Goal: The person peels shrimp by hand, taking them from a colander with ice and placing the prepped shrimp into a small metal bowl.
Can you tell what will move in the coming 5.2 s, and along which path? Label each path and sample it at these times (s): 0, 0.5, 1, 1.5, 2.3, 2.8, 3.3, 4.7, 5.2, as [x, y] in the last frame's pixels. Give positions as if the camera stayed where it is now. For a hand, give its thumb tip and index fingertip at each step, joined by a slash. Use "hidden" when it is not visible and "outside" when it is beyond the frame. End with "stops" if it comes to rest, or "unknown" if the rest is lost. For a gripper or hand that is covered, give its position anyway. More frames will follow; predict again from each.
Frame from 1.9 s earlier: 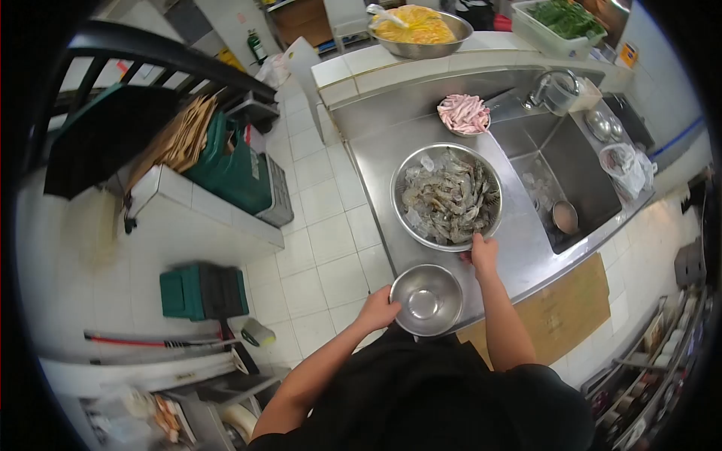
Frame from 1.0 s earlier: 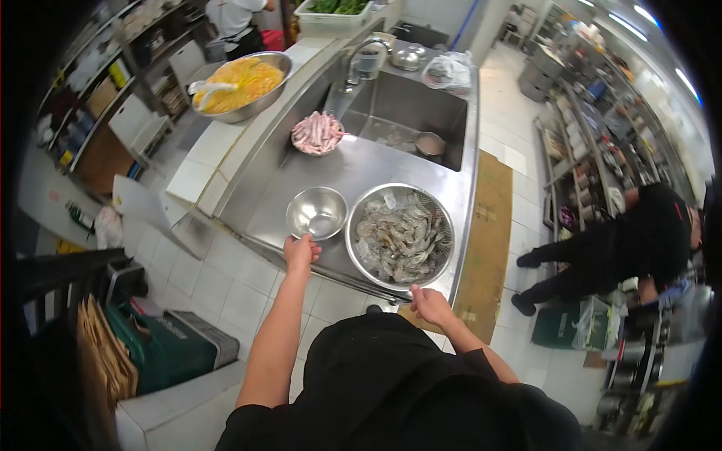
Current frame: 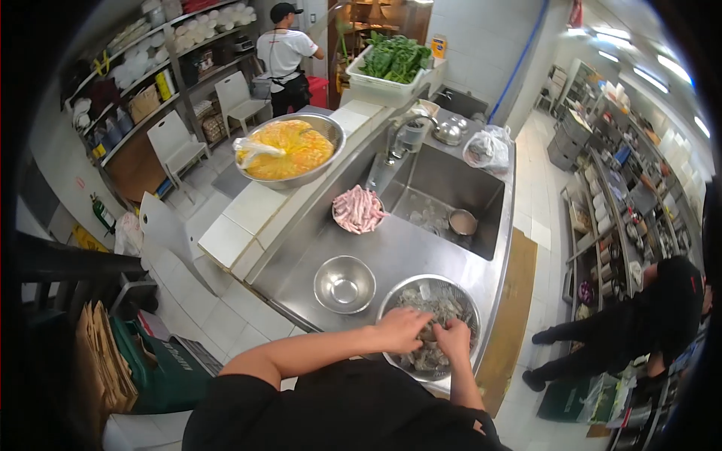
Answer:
raw gray shrimp: [434, 324] [381, 295] [345, 264] [348, 258] [353, 249] [349, 246] [343, 257] hidden hidden
left hand: [421, 341]/[428, 317] [363, 284]/[370, 282] [332, 252]/[343, 246] [337, 244]/[341, 243] [349, 230]/[353, 238] [359, 234]/[345, 250] [353, 245]/[336, 256] [321, 260]/[327, 260] [322, 262]/[325, 260]
right hand: [436, 323]/[444, 329] [387, 297]/[386, 304] [341, 274]/[356, 256] [338, 250]/[345, 244] [354, 245]/[360, 251] [343, 241]/[339, 245] [341, 256]/[341, 256] [330, 265]/[339, 266] [329, 262]/[340, 264]

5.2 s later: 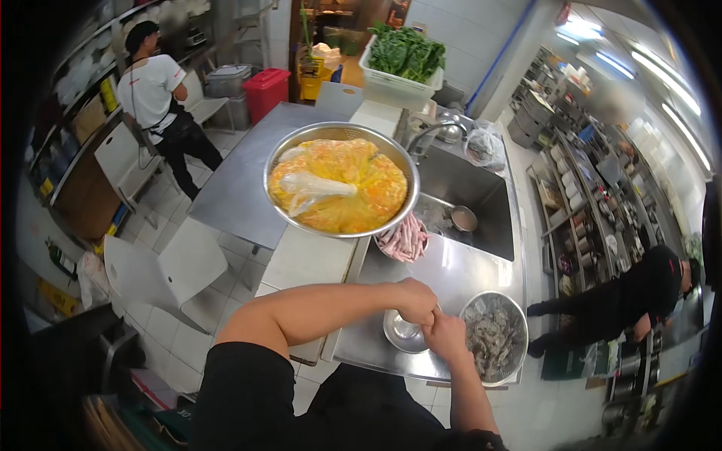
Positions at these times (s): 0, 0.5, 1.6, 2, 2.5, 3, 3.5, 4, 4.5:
raw gray shrimp: hidden [456, 284] [467, 294] [468, 303] [508, 350] hidden hidden hidden hidden
left hand: [424, 320]/[417, 312] [449, 286]/[440, 284] [460, 289]/[442, 297] [461, 301]/[444, 303] [464, 322]/[458, 308] [461, 284]/[456, 268] [458, 290]/[454, 275] [456, 295]/[453, 276] [447, 309]/[450, 287]
right hand: [424, 315]/[431, 312] [445, 324]/[449, 314] [472, 297]/[465, 288] [473, 303]/[469, 297] [520, 344]/[516, 342] [395, 311]/[399, 298] [444, 327]/[452, 319] [440, 314]/[451, 304] [466, 340]/[473, 338]

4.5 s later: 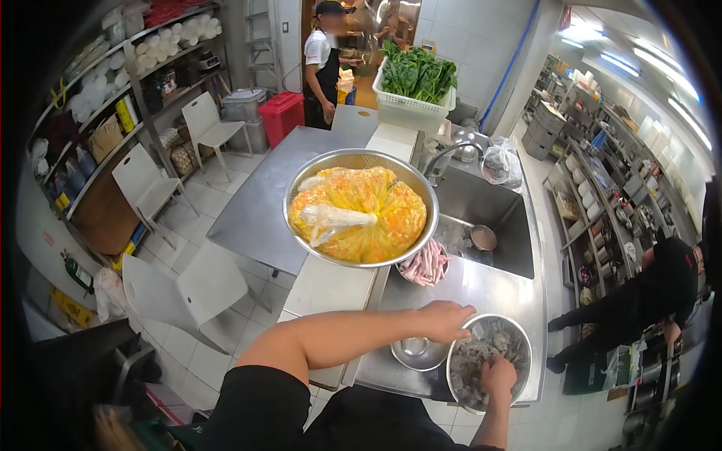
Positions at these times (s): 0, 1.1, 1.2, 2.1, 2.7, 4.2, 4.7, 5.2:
raw gray shrimp: hidden [496, 347] [494, 344] [478, 330] [480, 321] [476, 333] [473, 320] [481, 320]
left hand: [467, 333]/[471, 310] [457, 342]/[466, 323] [461, 343]/[474, 321] [476, 326]/[465, 330] [481, 308]/[464, 320] [478, 324]/[460, 330] [478, 300]/[458, 305] [476, 290]/[460, 299]
right hand: [487, 361]/[493, 359] [500, 347]/[504, 348] [497, 342]/[499, 344] [475, 334]/[470, 333] [482, 322]/[474, 323] [483, 331]/[482, 324] [484, 332]/[483, 328] [491, 338]/[485, 336]

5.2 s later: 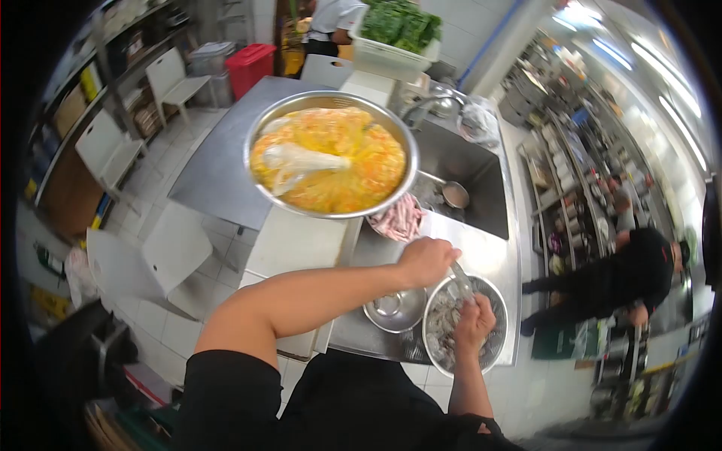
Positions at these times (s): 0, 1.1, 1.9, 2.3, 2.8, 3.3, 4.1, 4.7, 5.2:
raw gray shrimp: [463, 281] hidden hidden hidden hidden hidden hidden hidden [467, 264]
left hand: [458, 247]/[439, 256] [437, 260]/[438, 258] [455, 274]/[454, 277] [457, 274]/[452, 278] [453, 276]/[453, 276] [454, 266]/[446, 269] [465, 267]/[459, 272] [467, 275]/[460, 279] [469, 252]/[460, 259]
right hand: [472, 300]/[466, 297] [439, 296]/[439, 299] [462, 310]/[452, 313] [460, 315]/[456, 314] [252, 94]/[328, 40] [443, 143]/[443, 122] [478, 293]/[469, 306] [480, 294]/[471, 305] [489, 315]/[479, 321]

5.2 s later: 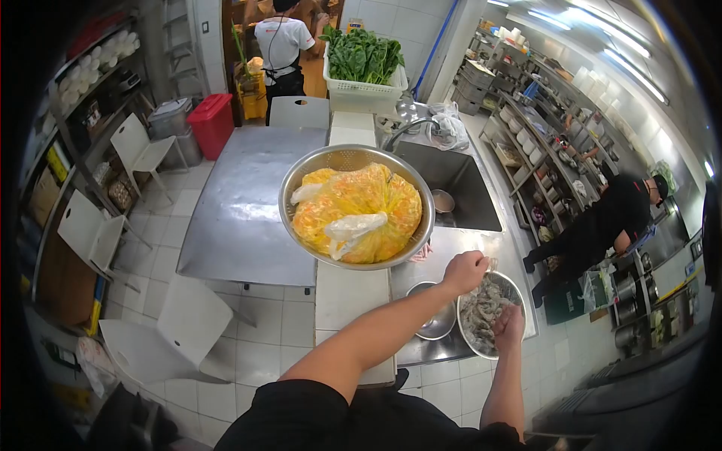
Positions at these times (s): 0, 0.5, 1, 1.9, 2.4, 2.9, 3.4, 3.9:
raw gray shrimp: [489, 267] [486, 276] [486, 282] [479, 275] hidden hidden hidden hidden
left hand: [488, 258]/[481, 264] [484, 262]/[475, 269] [485, 276]/[477, 284] [481, 269]/[473, 272] [480, 271]/[475, 274] [476, 269]/[471, 271] [482, 275]/[472, 275] [483, 289]/[473, 284]
right hand: [513, 300]/[507, 307] [496, 277]/[484, 283] [496, 276]/[493, 285] [479, 310]/[477, 310] [475, 326]/[473, 323] [478, 324]/[476, 324] [474, 325]/[472, 326] [472, 326]/[472, 327]

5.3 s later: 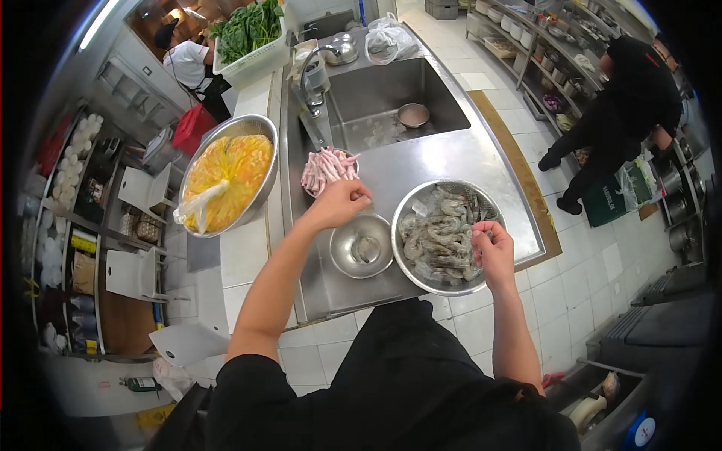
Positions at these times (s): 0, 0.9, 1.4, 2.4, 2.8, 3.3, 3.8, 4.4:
raw gray shrimp: hidden hidden hidden hidden [431, 206] [402, 221] [413, 231] [404, 238]
left hand: [364, 199]/[364, 194] [345, 199]/[346, 195] [345, 205]/[348, 201] [362, 231]/[361, 219] [385, 216]/[383, 196] [401, 226]/[396, 220] [407, 228]/[400, 244] [401, 244]/[400, 247]
right hand: [475, 229]/[474, 227] [358, 246]/[363, 235] [360, 235]/[367, 227] [436, 208]/[444, 201] [435, 212]/[439, 200] [405, 230]/[405, 218] [420, 231]/[424, 234] [410, 241]/[410, 232]

